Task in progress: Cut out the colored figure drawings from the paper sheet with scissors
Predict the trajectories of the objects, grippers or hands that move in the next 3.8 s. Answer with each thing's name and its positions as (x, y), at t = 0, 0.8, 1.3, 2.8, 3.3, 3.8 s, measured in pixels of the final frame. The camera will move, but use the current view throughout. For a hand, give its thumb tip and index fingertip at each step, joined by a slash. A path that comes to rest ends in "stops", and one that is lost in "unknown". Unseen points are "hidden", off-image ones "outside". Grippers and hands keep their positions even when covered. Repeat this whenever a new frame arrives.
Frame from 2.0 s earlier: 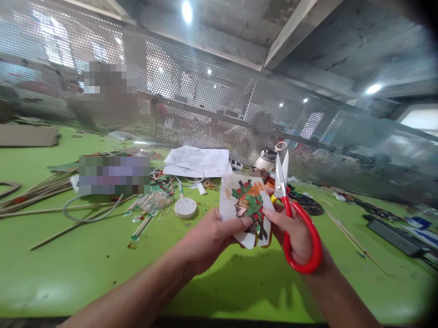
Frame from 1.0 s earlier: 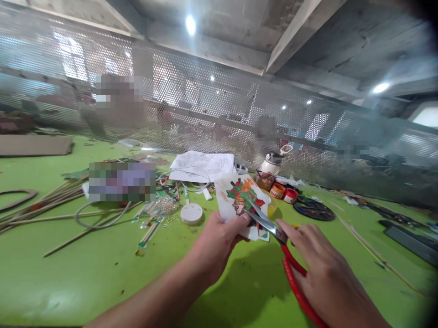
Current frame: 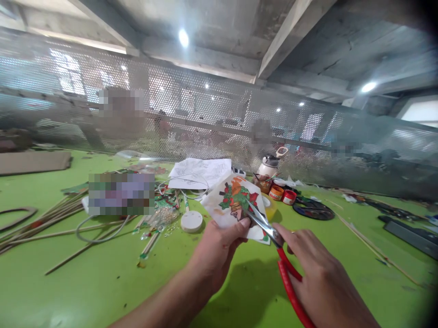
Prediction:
paper sheet with colored figure drawing: (237, 202) (235, 201) (235, 201) (248, 214) (244, 211) (244, 212)
scissors with red and yellow handles: (280, 249) (278, 250) (277, 252) hidden (277, 211) (279, 214)

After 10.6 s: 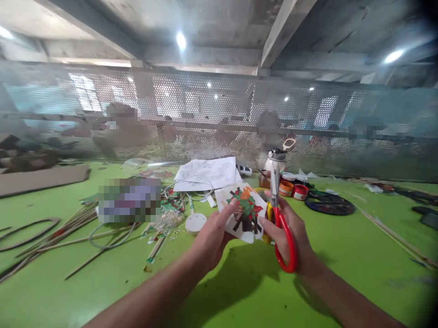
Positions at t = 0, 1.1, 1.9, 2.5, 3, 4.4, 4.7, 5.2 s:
scissors with red and yellow handles: (276, 210) (285, 221) (283, 225) (285, 227) (283, 227) (289, 225) (288, 224) (286, 225)
left hand: (240, 204)/(246, 205) (246, 212)/(250, 211) (246, 215)/(249, 219) (245, 215)/(250, 216) (245, 214)/(250, 219) (249, 217)/(253, 223) (248, 214)/(251, 217) (246, 211)/(249, 212)
right hand: (258, 215)/(264, 194) (264, 222)/(270, 196) (269, 227)/(267, 199) (266, 229)/(269, 200) (262, 226)/(266, 202) (268, 223)/(276, 197) (266, 225)/(275, 197) (264, 222)/(270, 200)

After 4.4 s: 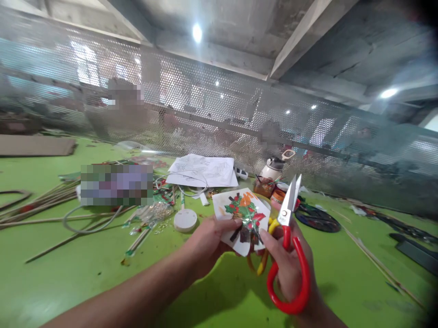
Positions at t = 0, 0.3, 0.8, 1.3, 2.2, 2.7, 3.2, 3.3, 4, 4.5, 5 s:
paper sheet with colored figure drawing: (243, 216) (241, 214) (239, 212) (209, 182) (215, 186) stops
scissors with red and yellow handles: (285, 235) (284, 234) (281, 235) (254, 238) (249, 241) stops
left hand: (244, 221)/(247, 228) (244, 218)/(246, 221) (243, 215)/(245, 216) (215, 185)/(212, 183) (221, 188)/(221, 185) (222, 189)/(220, 190) (220, 190)/(217, 189) (220, 189)/(217, 189) (219, 189)/(219, 185) stops
right hand: (263, 230)/(274, 205) (261, 232)/(273, 205) (260, 228)/(268, 207) (251, 234)/(240, 225) (248, 248)/(232, 238) (249, 246)/(230, 239) (248, 248)/(230, 240) (248, 248)/(230, 240) (248, 246)/(230, 242) (251, 249)/(232, 242) unknown

